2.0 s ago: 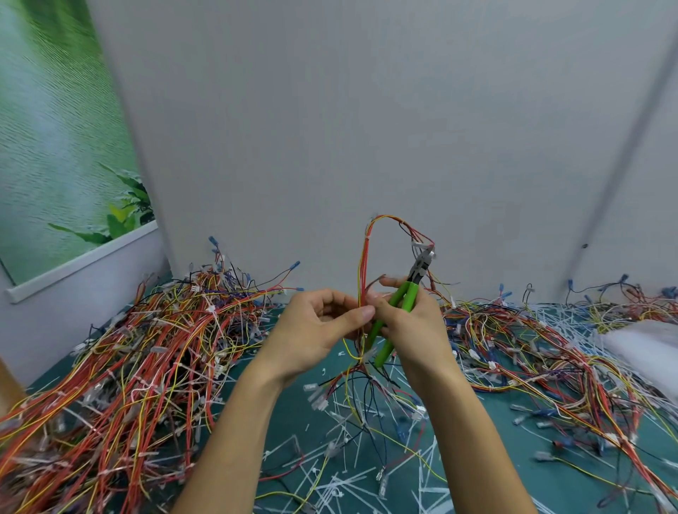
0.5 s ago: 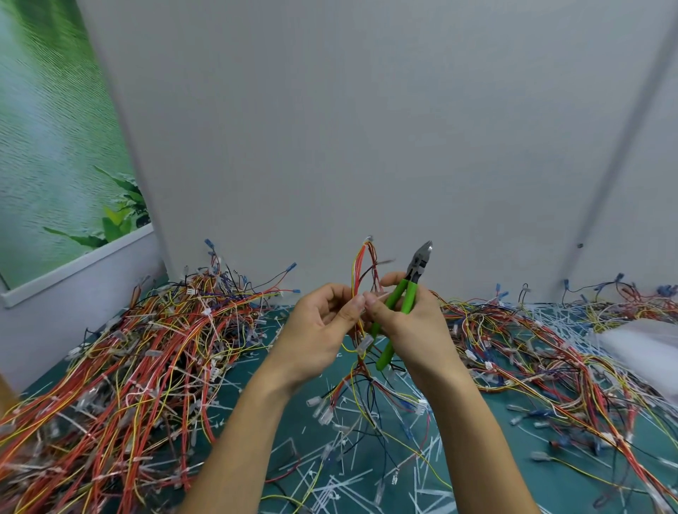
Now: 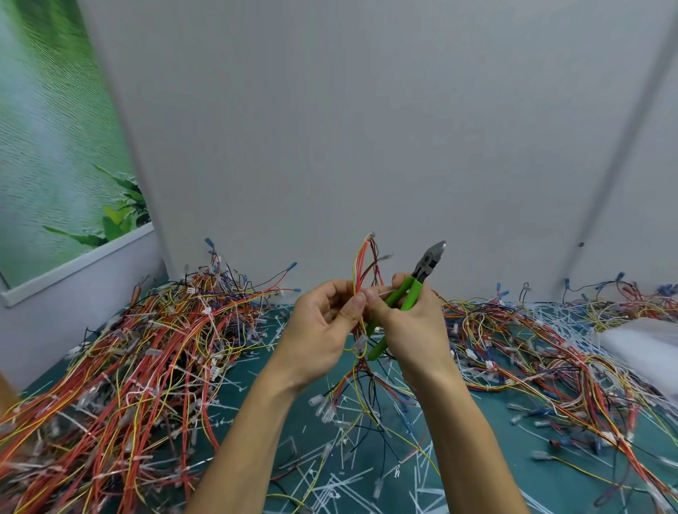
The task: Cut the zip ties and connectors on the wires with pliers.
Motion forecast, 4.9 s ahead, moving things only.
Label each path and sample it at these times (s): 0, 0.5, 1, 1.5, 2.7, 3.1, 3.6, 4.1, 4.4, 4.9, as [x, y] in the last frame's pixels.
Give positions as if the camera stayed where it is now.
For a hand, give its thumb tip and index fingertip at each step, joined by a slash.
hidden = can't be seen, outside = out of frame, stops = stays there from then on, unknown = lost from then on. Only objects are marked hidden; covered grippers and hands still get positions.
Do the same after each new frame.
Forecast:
green-handled cutting pliers: [410, 289] [421, 288] [388, 295] [390, 298] [388, 317] [408, 346] [381, 419] [379, 423] stops
multicolored wire harness: [360, 318] [346, 317] [353, 320] [349, 320] [356, 378] [345, 410] [346, 410] [348, 415] stops
left hand: [362, 298]/[368, 292] [343, 284]/[348, 278] [355, 288]/[362, 283] [348, 284]/[358, 285] [338, 342]/[344, 344] [329, 374]/[330, 369] [333, 373]/[333, 375] [339, 375]/[338, 373] [341, 380]/[340, 376] [344, 382]/[342, 375]
right hand: [367, 291]/[387, 282] [381, 287]/[386, 282] [357, 287]/[356, 300] [352, 287]/[359, 299] [353, 314]/[361, 325] [398, 305]/[398, 322] [376, 451]/[366, 402] [367, 441]/[356, 407] [365, 439]/[366, 443] [356, 431]/[359, 439]

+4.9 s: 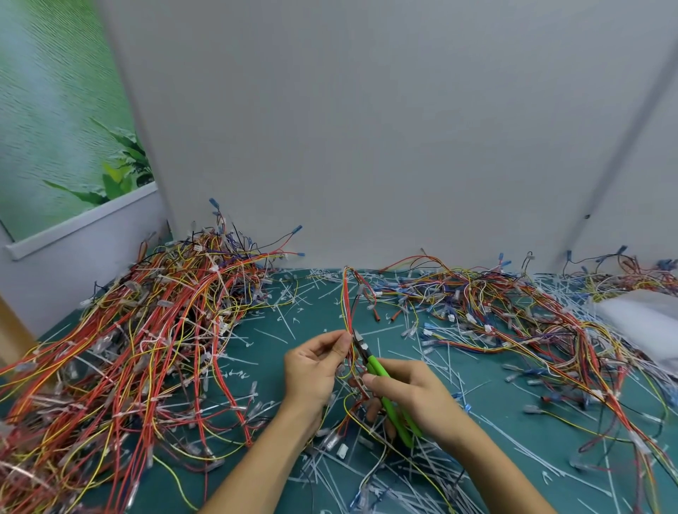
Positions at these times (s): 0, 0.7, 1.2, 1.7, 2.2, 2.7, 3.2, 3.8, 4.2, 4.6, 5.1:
left hand: [349, 338]/[347, 332] [350, 344]/[350, 337] [352, 343]/[353, 338] [351, 344]/[352, 338] [356, 347]/[357, 341] stops

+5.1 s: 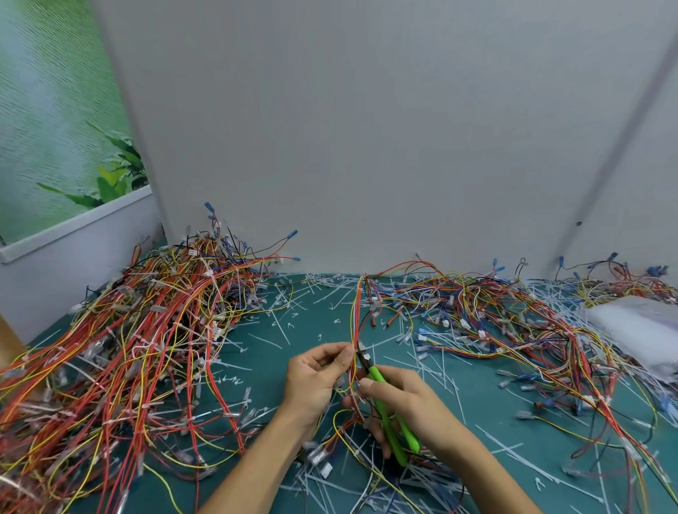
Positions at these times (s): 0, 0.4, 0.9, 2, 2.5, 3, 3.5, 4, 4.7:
green-handled cutting pliers: [381, 389] [378, 388] [378, 387] [377, 390] [389, 383] [428, 349] [396, 360] [418, 354] [399, 367]
multicolored wire harness: [352, 379] [351, 378] [351, 378] [349, 380] [348, 379] [345, 380] [355, 378] [372, 380] [359, 374]
left hand: [352, 353]/[353, 349] [349, 352]/[349, 347] [350, 351]/[354, 348] [346, 349]/[349, 344] [341, 346]/[341, 341] [329, 340]/[329, 335] [335, 341]/[340, 337] [373, 366]/[381, 358] [367, 366]/[366, 357]
right hand: [359, 384]/[353, 391] [358, 384]/[354, 391] [358, 383]/[354, 389] [355, 384]/[353, 396] [372, 369]/[366, 373] [415, 330]/[407, 323] [361, 372]/[374, 344] [394, 349]/[400, 332] [371, 369]/[380, 348]

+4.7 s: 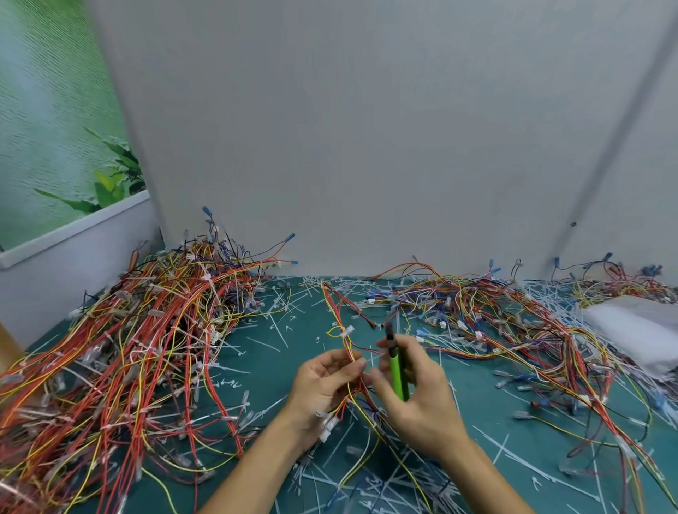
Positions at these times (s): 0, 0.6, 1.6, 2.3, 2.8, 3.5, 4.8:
green-handled cutting pliers: [396, 369] [394, 371] [393, 370] [406, 367] [415, 365] [397, 369] [435, 366]
left hand: [364, 368]/[363, 359] [366, 371]/[363, 365] [365, 374]/[357, 369] [377, 382]/[368, 372] [370, 370]/[384, 366] [365, 366]/[370, 367] [348, 354]/[360, 339]
right hand: [369, 370]/[377, 350] [368, 367]/[375, 358] [368, 369]/[372, 358] [375, 368]/[386, 357] [384, 358]/[392, 347] [367, 369]/[375, 371] [408, 341]/[418, 346]

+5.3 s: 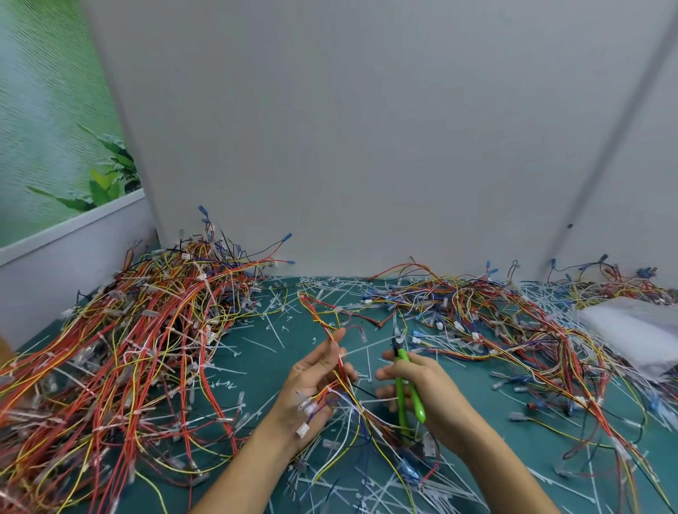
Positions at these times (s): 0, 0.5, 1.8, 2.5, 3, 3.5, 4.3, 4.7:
green-handled cutting pliers: [405, 373] [392, 376] [373, 386] [374, 386] [374, 387] [374, 387] [378, 393] [380, 396]
left hand: [340, 351]/[351, 335] [334, 347]/[341, 330] [329, 344]/[338, 329] [328, 344]/[331, 339] unknown
right hand: [377, 372]/[377, 359] [368, 383]/[370, 375] [354, 393]/[347, 378] [353, 395]/[354, 388] [352, 396]/[352, 385] [352, 393]/[354, 392] [356, 392]/[364, 407] [355, 396]/[366, 414]

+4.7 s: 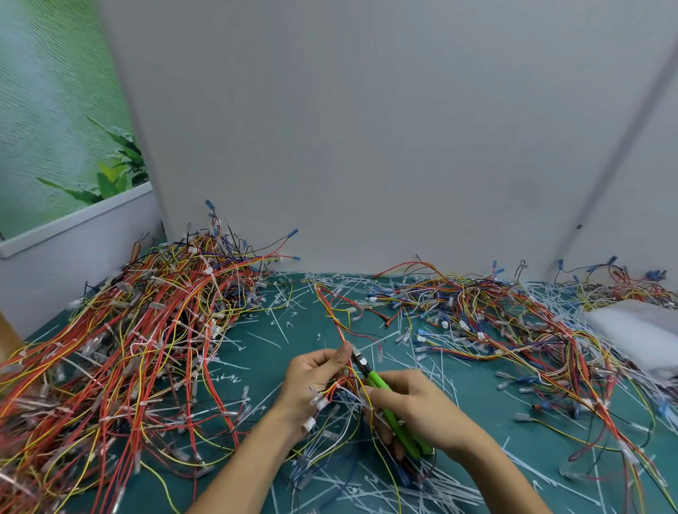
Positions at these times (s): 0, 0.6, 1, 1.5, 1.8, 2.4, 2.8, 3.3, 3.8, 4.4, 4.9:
right hand: [360, 393]/[371, 411] [363, 392]/[375, 412] [361, 392]/[368, 409] [358, 392]/[371, 413] [358, 386]/[369, 408] [358, 393]/[365, 403] [360, 395]/[369, 406] [356, 396]/[368, 403] [364, 399]/[361, 396] [364, 400]/[356, 395] [356, 403]/[357, 401]

